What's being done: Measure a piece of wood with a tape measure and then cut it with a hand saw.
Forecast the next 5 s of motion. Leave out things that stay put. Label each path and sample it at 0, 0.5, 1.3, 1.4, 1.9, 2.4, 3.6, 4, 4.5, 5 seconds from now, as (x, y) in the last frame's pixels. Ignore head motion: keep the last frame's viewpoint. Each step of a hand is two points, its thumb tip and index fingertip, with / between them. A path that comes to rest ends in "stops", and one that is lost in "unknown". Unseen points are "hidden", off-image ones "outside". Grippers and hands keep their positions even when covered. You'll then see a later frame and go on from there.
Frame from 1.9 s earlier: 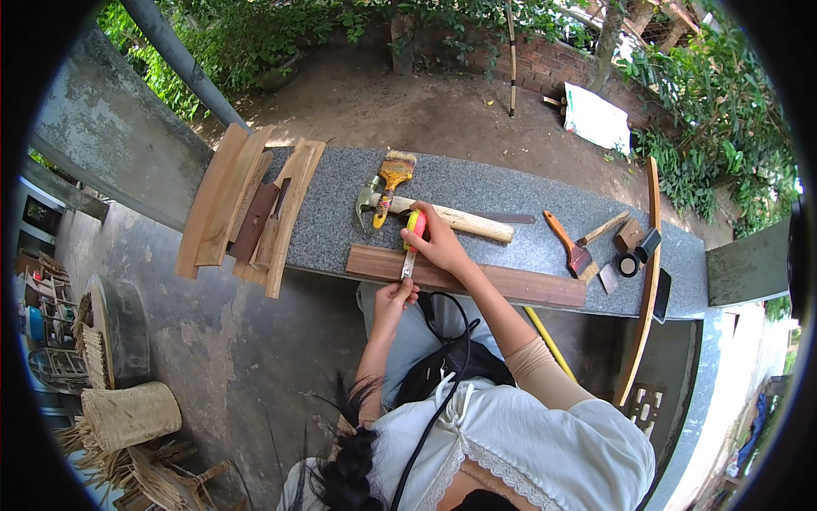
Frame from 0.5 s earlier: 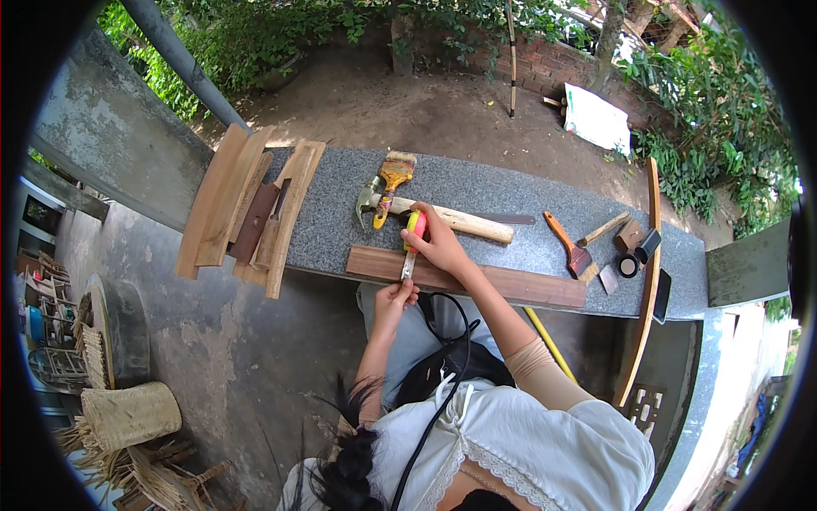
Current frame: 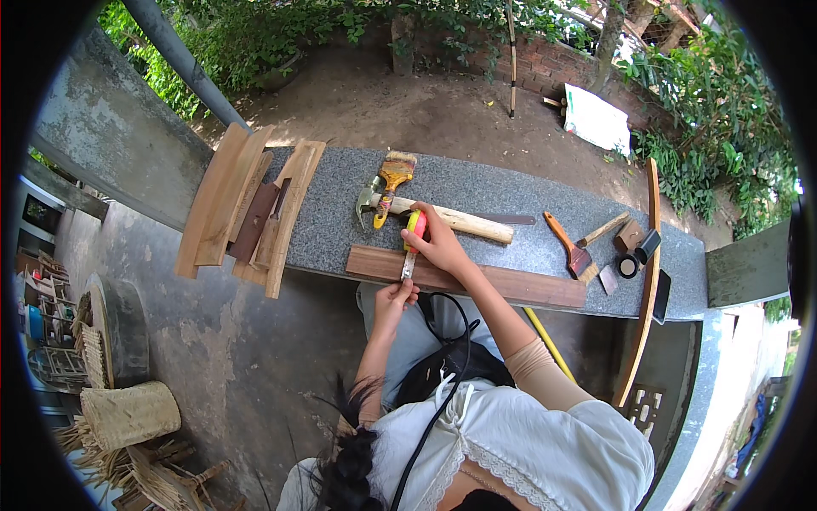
pink and yellow tape measure: (415, 226) (415, 226) (415, 226) (415, 226) (415, 226) (417, 226) (488, 183) stops
reddish-brown wooden plank: (468, 277) (468, 277) (468, 277) (468, 277) (468, 277) (468, 277) (476, 278) (486, 279) (493, 281) (496, 280)
right hand: (406, 234)/(416, 208) (406, 234)/(417, 207) (406, 234)/(416, 208) (406, 234)/(416, 208) (405, 235)/(416, 208) (405, 235)/(417, 207) (544, 278)/(546, 270) (547, 281)/(546, 275) (550, 289)/(552, 284) (552, 288)/(552, 283)

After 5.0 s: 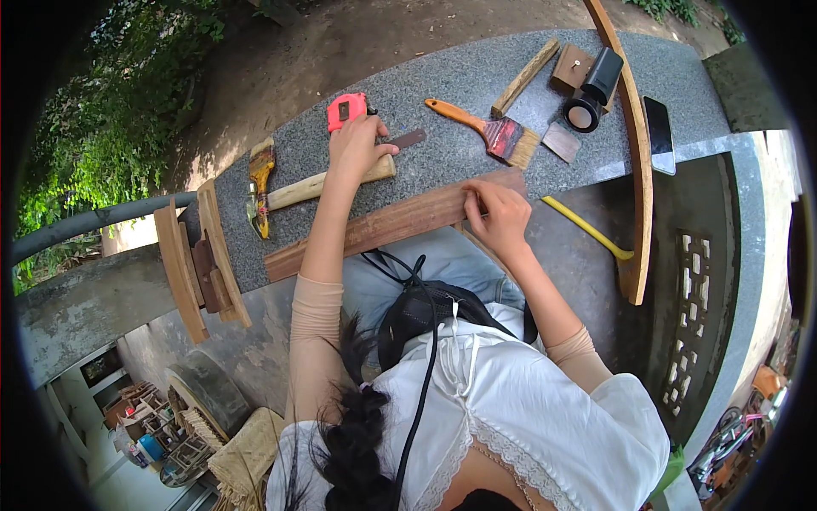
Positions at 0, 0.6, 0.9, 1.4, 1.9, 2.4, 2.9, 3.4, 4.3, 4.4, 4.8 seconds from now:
dark hand saw blade: (398, 142) (401, 152) (394, 134) (467, 221) (473, 186) (516, 175) (522, 206) (509, 171) (524, 194) (512, 155) (516, 169)
left hand: (392, 149)/(379, 135) (395, 159)/(386, 147) (403, 143)/(394, 133) (507, 267)/(507, 259) (457, 237)/(451, 214) (478, 212)/(455, 178) stops
right hand: (473, 193)/(471, 188) (474, 192)/(472, 187) (473, 189)/(471, 185) (527, 203)/(483, 239) (515, 240)/(503, 243) (527, 245)/(524, 236) (527, 259)/(527, 252) (521, 235)/(518, 229) (526, 249)/(526, 244) (518, 229)/(518, 222) (521, 233)/(522, 227)

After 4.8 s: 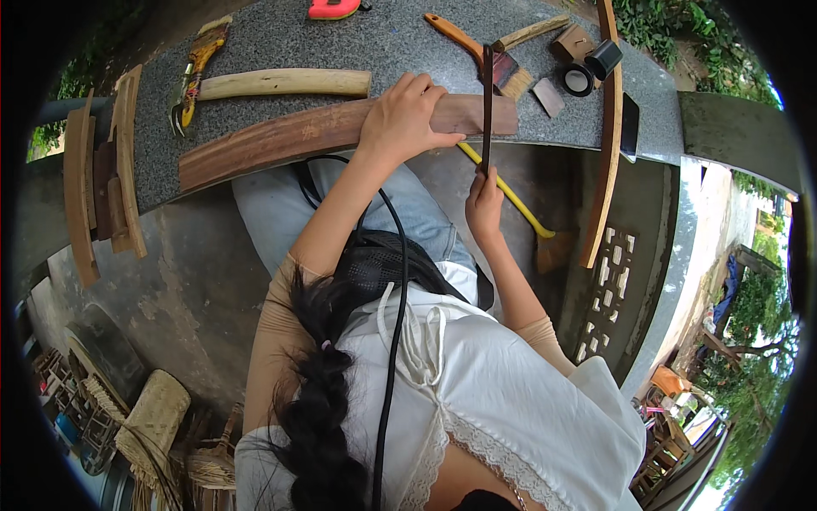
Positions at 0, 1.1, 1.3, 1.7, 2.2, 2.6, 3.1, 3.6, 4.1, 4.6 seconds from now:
dark hand saw blade: (488, 112) (491, 143) (485, 138) (483, 167) (481, 156) (488, 122) (489, 148) (484, 161) (482, 165) (486, 173)
left hand: (456, 133)/(442, 93) (459, 136)/(443, 98) (454, 135)/(436, 97) (459, 136)/(442, 96) (457, 138)/(442, 99) (461, 149)/(447, 107) (464, 138)/(449, 96) stops
right hand: (477, 177)/(478, 172) (474, 199)/(475, 193) (475, 197)/(475, 191) (476, 214)/(476, 210) (477, 208)/(478, 203) (482, 179)/(481, 175) (482, 205)/(482, 199) (479, 212)/(480, 207) stops

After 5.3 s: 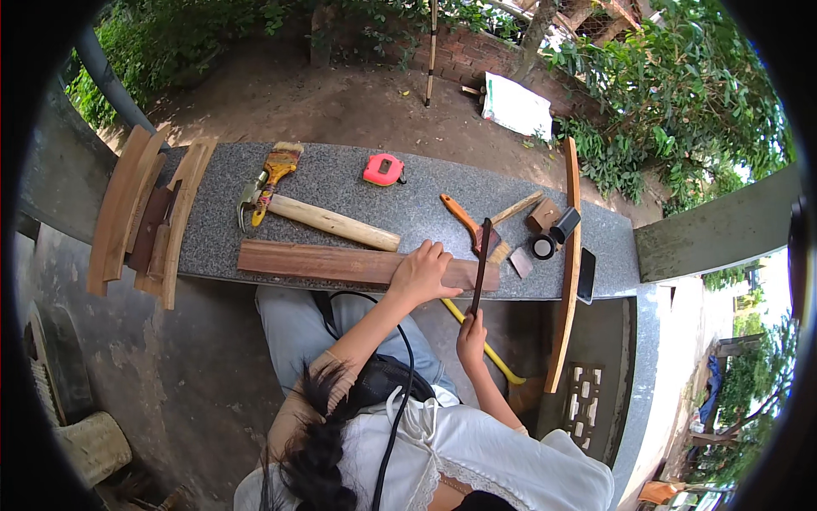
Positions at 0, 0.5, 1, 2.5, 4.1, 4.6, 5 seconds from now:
dark hand saw blade: (481, 267) (478, 263) (483, 266) (482, 264) (481, 263) (473, 311) (473, 315)
left hand: (458, 288)/(444, 261) (450, 288)/(443, 260) (271, 401)/(276, 405) (283, 395)/(289, 400) (402, 293)/(391, 267) (444, 291)/(433, 256) (445, 289)/(432, 257)
right hand: (468, 316)/(468, 311) (466, 311)/(467, 307) (468, 310)/(467, 309) (469, 310)/(468, 309) (469, 311)/(468, 308) (465, 346)/(463, 344) (464, 348)/(464, 346)

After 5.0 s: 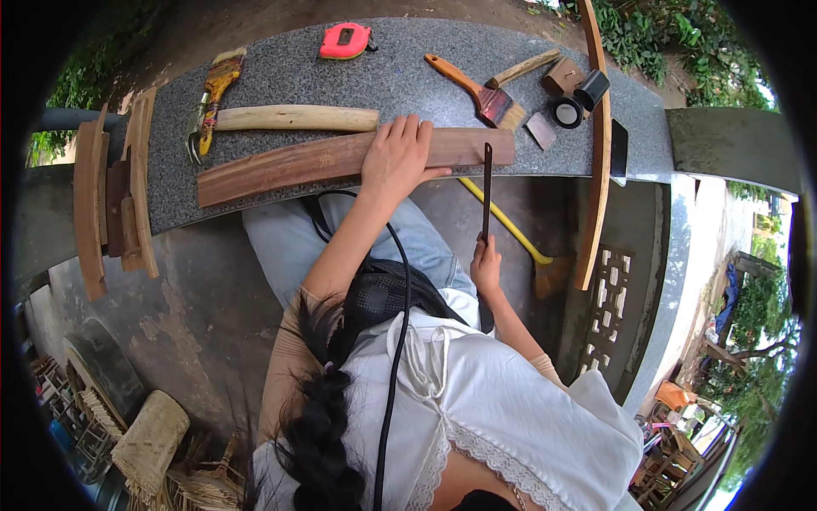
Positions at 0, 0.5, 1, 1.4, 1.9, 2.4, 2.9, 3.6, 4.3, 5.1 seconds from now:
dark hand saw blade: (486, 195) (486, 195) (482, 166) (482, 183) (483, 160) (490, 146) (495, 152) (498, 136) (495, 190) (498, 131)
right hand: (480, 236)/(479, 232) (480, 237)/(480, 232) (480, 222)/(481, 219) (479, 234)/(480, 228) (480, 215)/(481, 210) (481, 208)/(483, 201) (486, 211)/(484, 207) (485, 198)/(484, 193) (486, 231)/(485, 227) (485, 192)/(480, 193)

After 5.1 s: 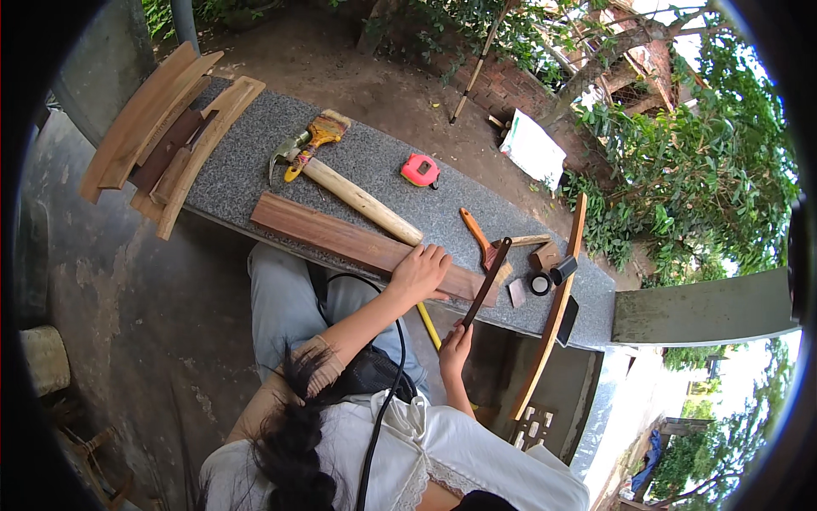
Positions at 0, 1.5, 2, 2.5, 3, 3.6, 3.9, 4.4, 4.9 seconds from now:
dark hand saw blade: (488, 284) (465, 311) (465, 306) (471, 295) (473, 287) (481, 282) (465, 312) (469, 311) (471, 301)
right hand: (462, 326)/(456, 326) (446, 352)/(447, 347) (447, 347)/(448, 344) (450, 339)/(450, 336) (453, 335)/(454, 330) (455, 330)/(455, 327) (446, 351)/(448, 346) stops

